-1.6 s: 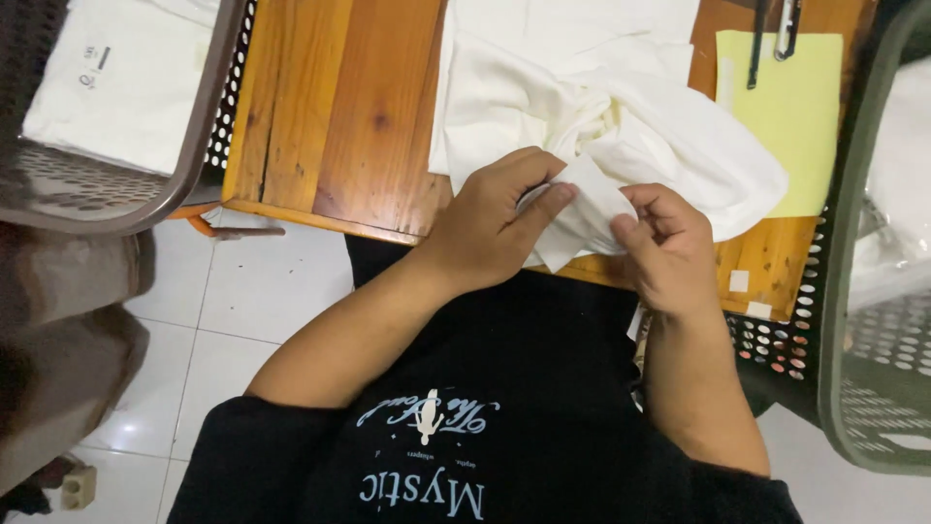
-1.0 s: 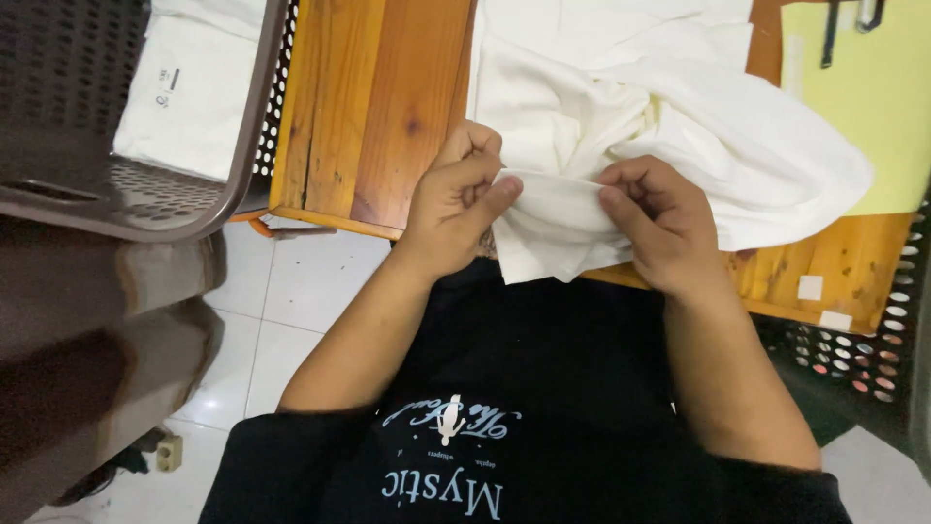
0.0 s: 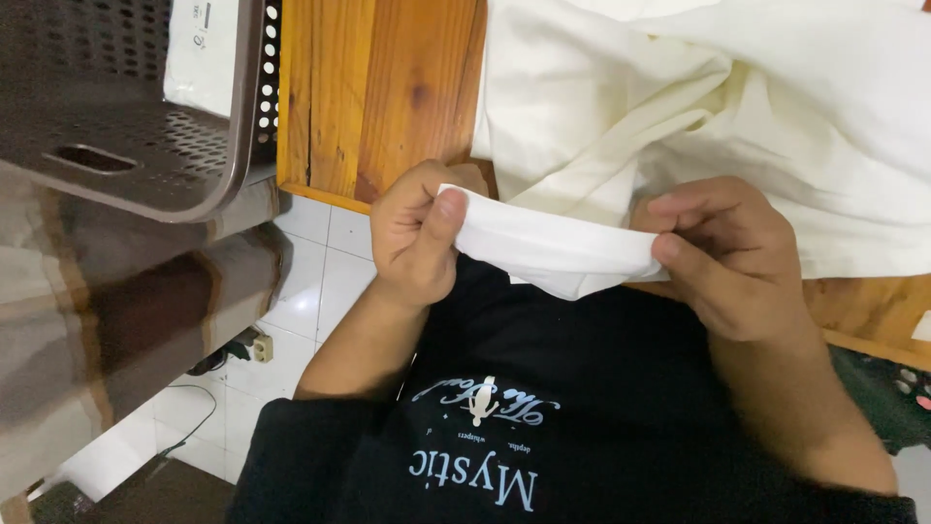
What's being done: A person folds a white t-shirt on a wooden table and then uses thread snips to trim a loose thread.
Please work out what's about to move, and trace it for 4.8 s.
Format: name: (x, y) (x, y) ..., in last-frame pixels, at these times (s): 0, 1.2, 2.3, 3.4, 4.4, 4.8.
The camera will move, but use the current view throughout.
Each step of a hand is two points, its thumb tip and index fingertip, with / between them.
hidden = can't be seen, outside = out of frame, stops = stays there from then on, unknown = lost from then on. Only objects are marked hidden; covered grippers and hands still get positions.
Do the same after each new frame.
white t-shirt: (684, 138) (676, 146) (714, 163) (688, 166) (699, 163) (687, 164)
left hand: (455, 197)/(464, 222) (404, 191)/(445, 191) (572, 258)/(585, 236) (455, 127)/(445, 125) (524, 229)/(511, 228) (463, 152)/(455, 161)
right hand: (663, 243)/(660, 212) (635, 244)/(628, 208) (594, 269)/(638, 221) (614, 273)/(593, 245) (563, 285)/(572, 267) (616, 257)/(632, 259)

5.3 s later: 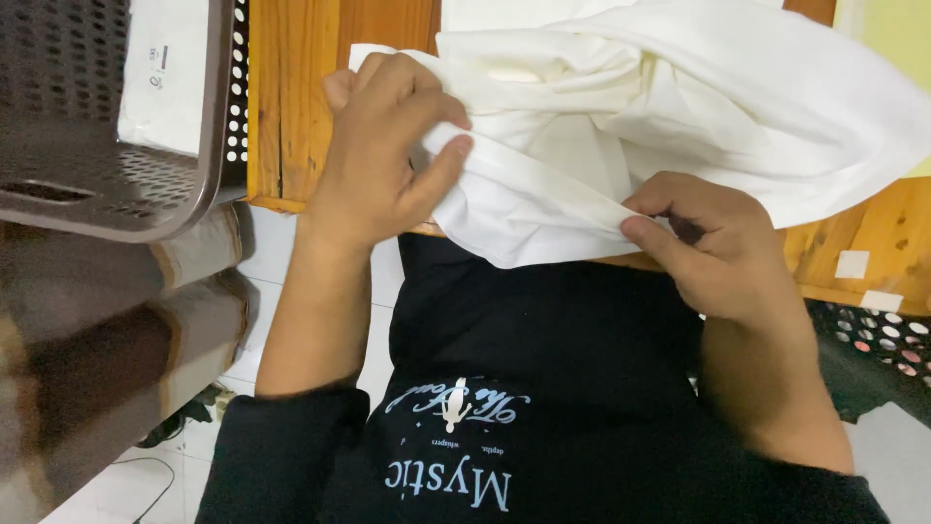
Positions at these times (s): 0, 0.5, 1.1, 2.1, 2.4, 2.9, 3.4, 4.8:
white t-shirt: (647, 124) (642, 119) (635, 122) (609, 118) (627, 116) (643, 137) (624, 142) (622, 142)
left hand: (466, 139)/(466, 127) (590, 233)/(630, 196) (548, 196)/(522, 191) (722, 228)/(692, 220) (692, 194)/(649, 200) (617, 176)/(597, 179) (613, 183)/(602, 144) (638, 155)/(622, 164)
right hand: (630, 220)/(627, 225) (601, 259)/(603, 226) (673, 225)/(683, 229) (694, 229)/(715, 215) (709, 233)/(732, 231) (751, 233)/(769, 236) (728, 243)/(733, 246) (790, 232)/(789, 185)

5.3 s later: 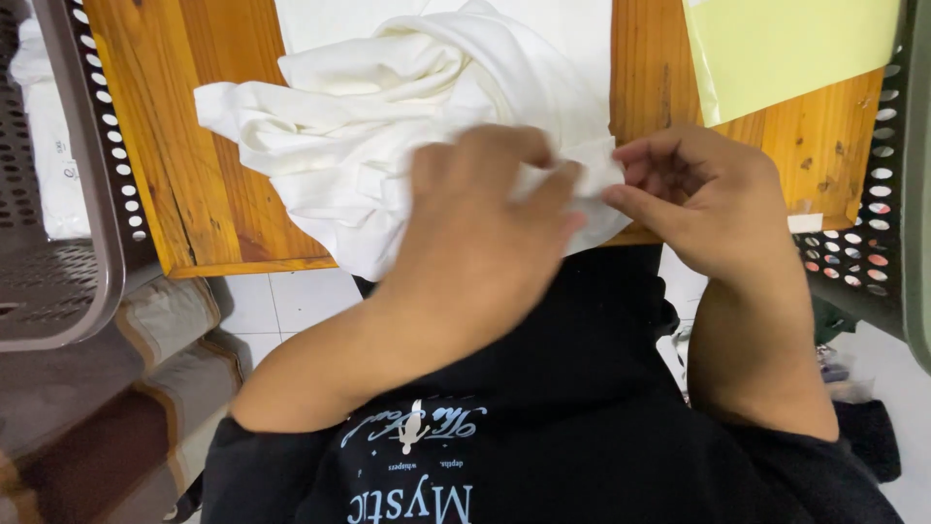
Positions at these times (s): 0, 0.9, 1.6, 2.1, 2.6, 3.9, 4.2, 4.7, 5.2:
white t-shirt: (429, 138) (429, 148) (434, 136) (429, 135) (425, 124) (423, 96) (424, 104) (422, 106) (419, 96)
black thread snips: hidden hidden hidden outside (689, 130) (628, 190) (627, 196) (627, 191) (626, 185)
left hand: (570, 214)/(562, 170) (577, 183)/(577, 186) (575, 186)/(574, 182) (580, 200)/(573, 202) (565, 153)/(556, 165) (590, 159)/(581, 156) (576, 160)/(576, 168) (577, 167)/(579, 179) (587, 164)/(586, 178)
right hand: (607, 192)/(619, 159) (671, 78)/(682, 53) unknown

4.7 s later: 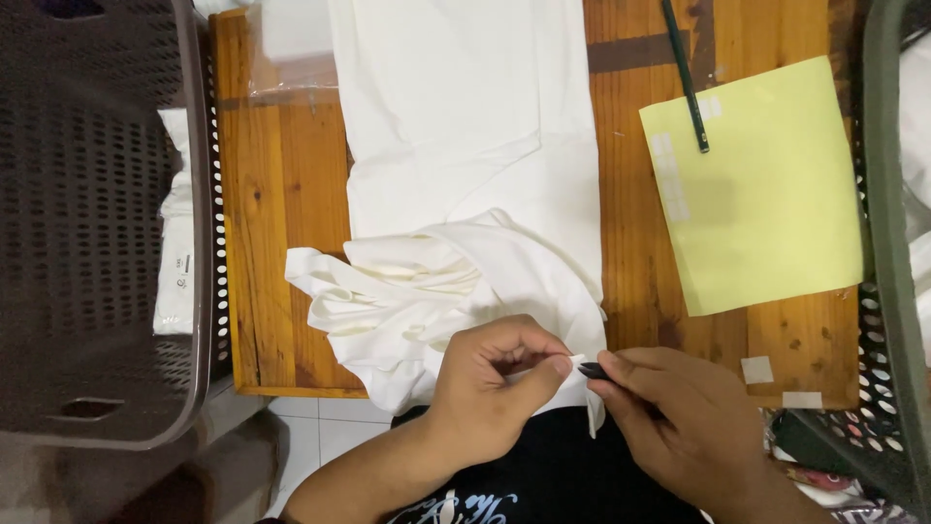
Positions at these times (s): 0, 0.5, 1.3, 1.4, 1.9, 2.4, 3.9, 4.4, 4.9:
black thread snips: (608, 377) (605, 375) (605, 374) (609, 375) (629, 382) (609, 367) (655, 376) (654, 358) (657, 367)
right hand: (593, 388)/(604, 361) (590, 386)/(606, 362) (594, 381)/(611, 367) (603, 382)/(611, 363) (607, 393)/(617, 351) (598, 377)/(612, 352) (596, 383)/(604, 346) (606, 356)/(605, 361) (603, 358)/(621, 335)

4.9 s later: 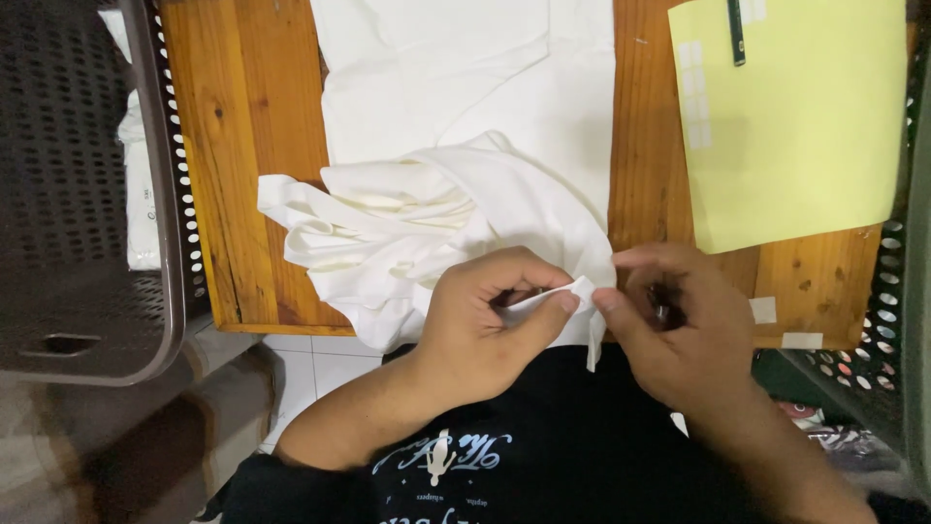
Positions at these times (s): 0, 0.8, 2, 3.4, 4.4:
black thread snips: (662, 307) (616, 316) (639, 309) (718, 325) (659, 335)
left hand: (572, 294)/(571, 298) (578, 308)/(590, 301) (547, 251)/(547, 254) (565, 302)/(568, 280) (572, 310)/(586, 275)
right hand: (603, 297)/(625, 272) (596, 326)/(613, 305) (545, 375)/(608, 292) (686, 340)/(686, 278) (598, 306)/(597, 298)

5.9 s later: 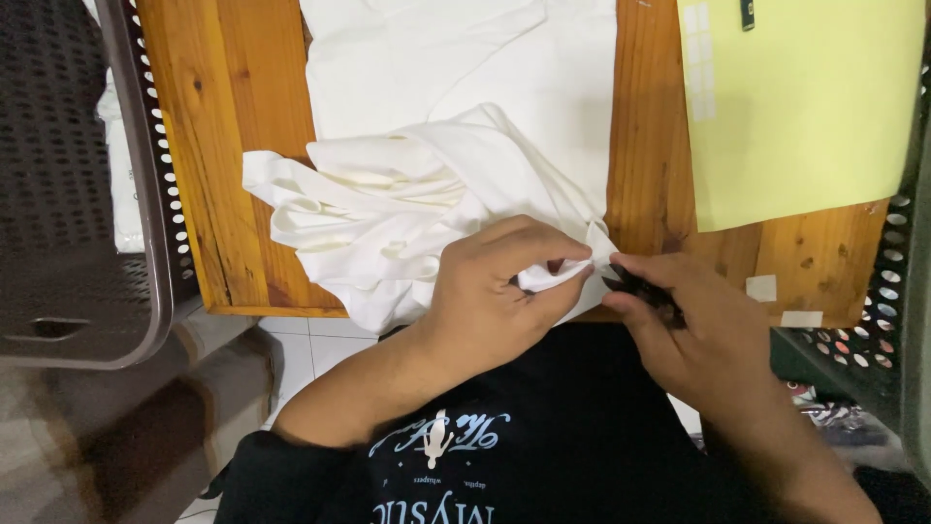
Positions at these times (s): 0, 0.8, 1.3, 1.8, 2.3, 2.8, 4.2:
black thread snips: (640, 290) (620, 279) (620, 279) (615, 281) (615, 280) (617, 281) (686, 258)
left hand: (590, 266)/(587, 256) (583, 270)/(590, 260) (579, 270)/(592, 260) (580, 275)/(594, 263) (581, 275)/(594, 263) (587, 278)/(596, 267) (582, 267)/(593, 232)
right hand: (613, 301)/(625, 257) (603, 286)/(612, 258) (603, 285)/(615, 258) (602, 287)/(615, 264) (602, 288)/(614, 263) (604, 289)/(615, 266) (619, 261)/(633, 219)

